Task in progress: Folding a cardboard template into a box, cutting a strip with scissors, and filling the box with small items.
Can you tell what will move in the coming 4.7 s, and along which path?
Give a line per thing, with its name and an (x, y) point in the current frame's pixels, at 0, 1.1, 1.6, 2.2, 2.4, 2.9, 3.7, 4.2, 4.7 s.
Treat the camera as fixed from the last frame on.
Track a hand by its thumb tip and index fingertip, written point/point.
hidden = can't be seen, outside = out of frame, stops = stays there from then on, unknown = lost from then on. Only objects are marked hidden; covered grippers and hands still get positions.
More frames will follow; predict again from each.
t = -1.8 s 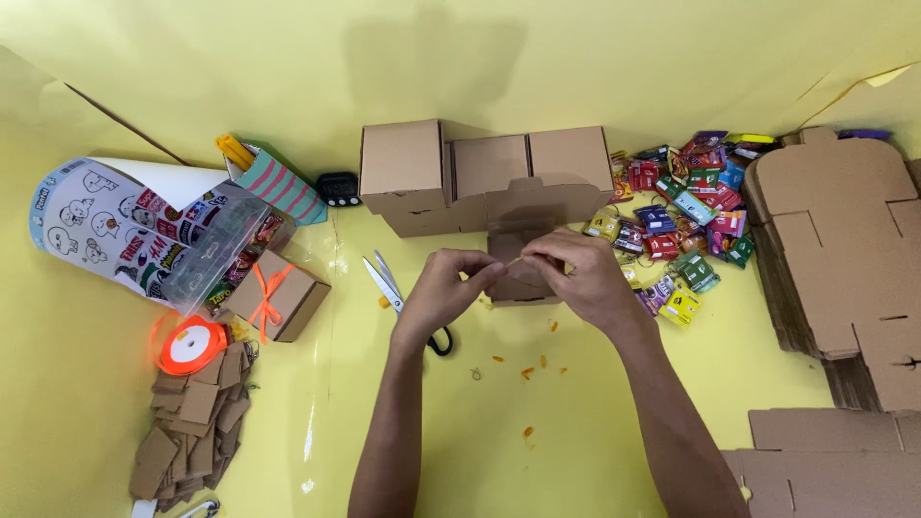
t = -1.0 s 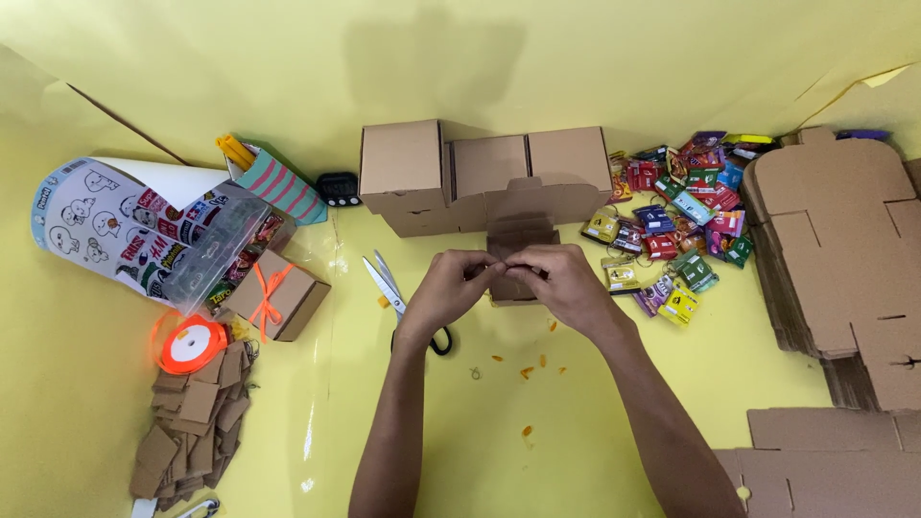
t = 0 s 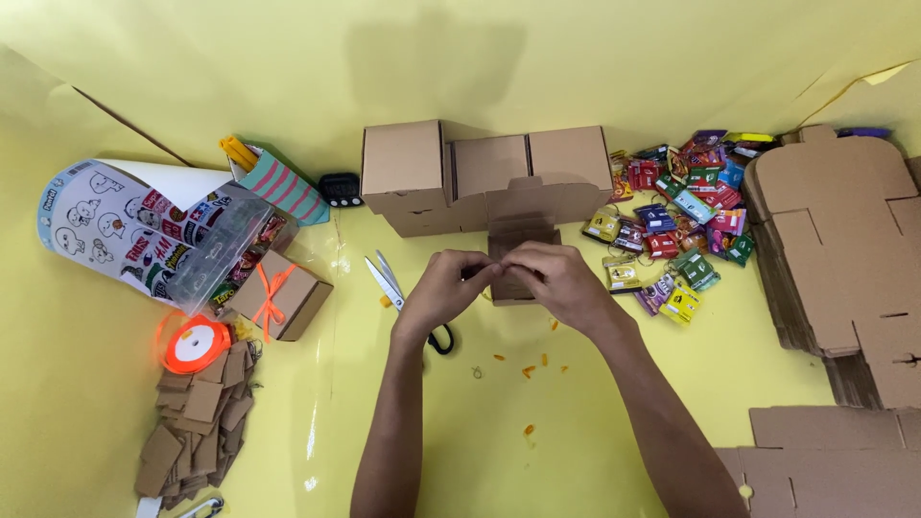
left hand: (497, 270)/(504, 277) (491, 274)/(498, 277) (481, 261)/(478, 242) (482, 281)/(488, 287) (492, 278)/(498, 281) (487, 277)/(493, 282) (485, 275)/(493, 280) (487, 280)/(498, 278) (509, 272)/(505, 230)
right hand: (510, 268)/(498, 264) (527, 250)/(520, 244) (515, 258)/(508, 254) (531, 249)/(520, 244) (514, 271)/(494, 257) (531, 258)/(520, 253) (526, 257)/(513, 250) (509, 268)/(496, 261) (511, 269)/(506, 259)

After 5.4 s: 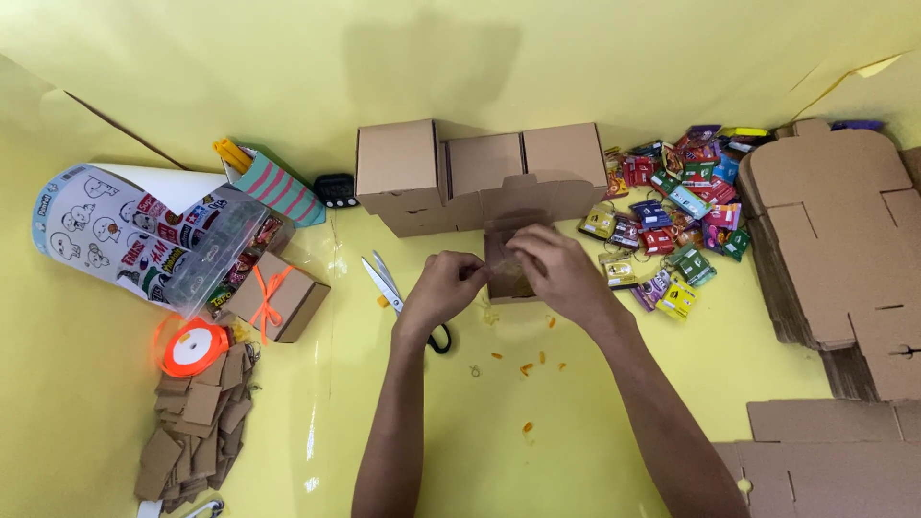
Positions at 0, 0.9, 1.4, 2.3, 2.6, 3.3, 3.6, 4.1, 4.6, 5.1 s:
left hand: (484, 274)/(491, 279) (472, 280)/(483, 273) (425, 268)/(428, 238) (483, 272)/(490, 276) (496, 265)/(505, 266) (488, 275)/(491, 283) stops
right hand: (521, 254)/(506, 247) (528, 248)/(521, 246) (515, 252)/(508, 251) (529, 244)/(517, 234) (509, 262)/(492, 250) (511, 263)/(492, 252) (509, 264)/(492, 256) (507, 270)/(488, 257) (520, 257)/(507, 250) (508, 275)/(490, 263)

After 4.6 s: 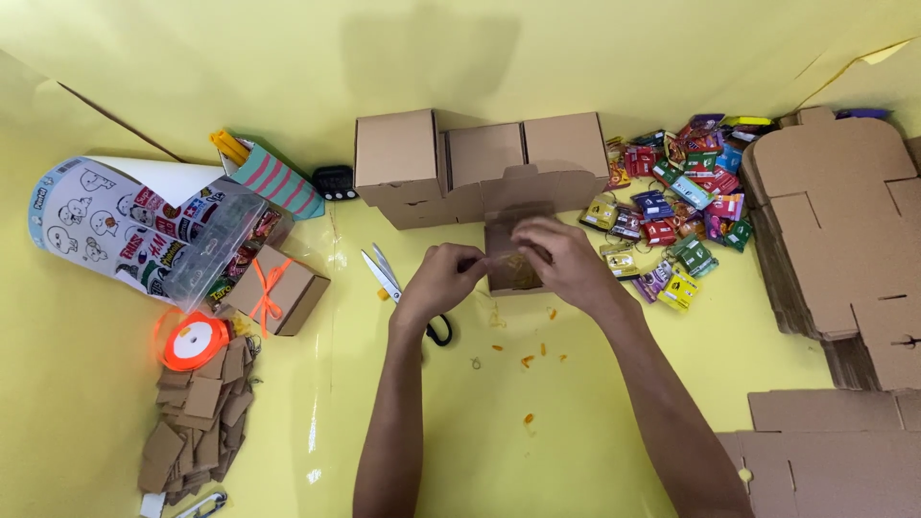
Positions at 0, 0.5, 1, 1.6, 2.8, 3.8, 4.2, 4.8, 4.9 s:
left hand: (485, 267)/(490, 275) (491, 268)/(495, 278) (487, 265)/(492, 273) (502, 263)/(510, 270) (489, 262)/(495, 273) stops
right hand: (522, 247)/(508, 240) (510, 266)/(491, 254) (521, 255)/(509, 247) (516, 266)/(500, 260) (519, 260)/(499, 249) (521, 249)/(511, 244) (513, 260)/(497, 249) stops

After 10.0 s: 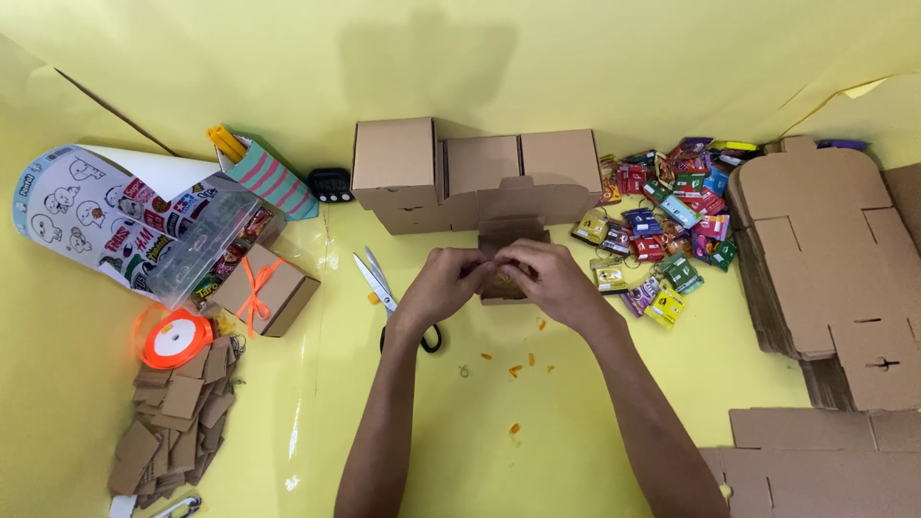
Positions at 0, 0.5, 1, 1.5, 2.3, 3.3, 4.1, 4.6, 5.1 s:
small orange-yellow ribbon piece: (486, 357) (486, 357) (486, 357) (483, 358) (509, 244) stops
left hand: (488, 272)/(493, 281) (472, 258)/(475, 274) (469, 250)/(471, 238) (471, 253)/(479, 248) (501, 249)/(510, 231) (498, 238)/(507, 237) (505, 245)/(506, 240) stops
right hand: (505, 267)/(492, 258) (512, 262)/(501, 256) (489, 294)/(478, 292) (487, 353)/(494, 351) (514, 245)/(504, 246) stops

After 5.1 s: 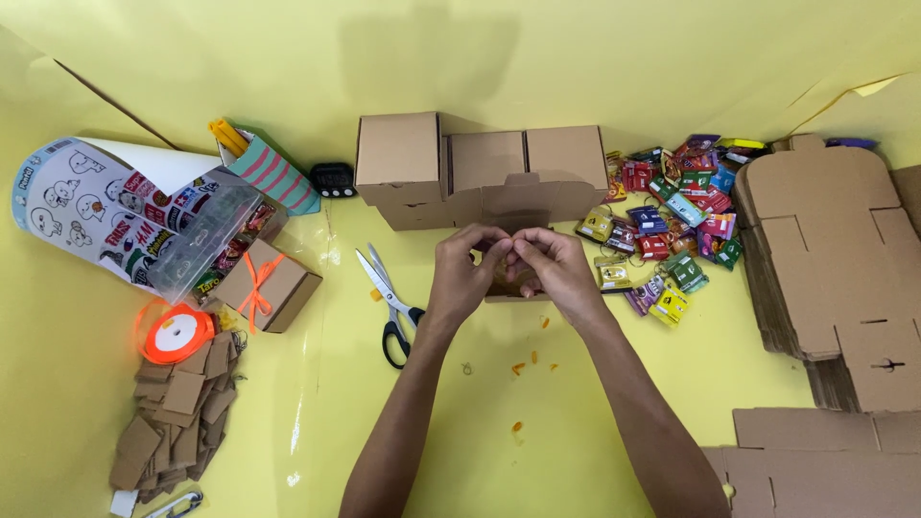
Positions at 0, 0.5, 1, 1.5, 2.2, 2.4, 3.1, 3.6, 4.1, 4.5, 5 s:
left hand: (510, 240)/(512, 240) (509, 244)/(512, 241) (514, 252)/(519, 245) (522, 259)/(527, 249) (513, 261)/(521, 266) (514, 260)/(520, 266) (502, 257)/(508, 261) (502, 255)/(504, 260) (488, 258)/(485, 239) (506, 254)/(517, 256) (499, 263)/(500, 280)
right hand: (518, 241)/(508, 242) (519, 234)/(512, 241) (524, 233)/(520, 241) (524, 231)/(521, 241) (521, 258)/(506, 249) (520, 258)/(510, 252) (513, 256)/(501, 246) (527, 241)/(520, 236) (523, 239)/(518, 240) (530, 236)/(521, 232) (515, 261)/(502, 244)

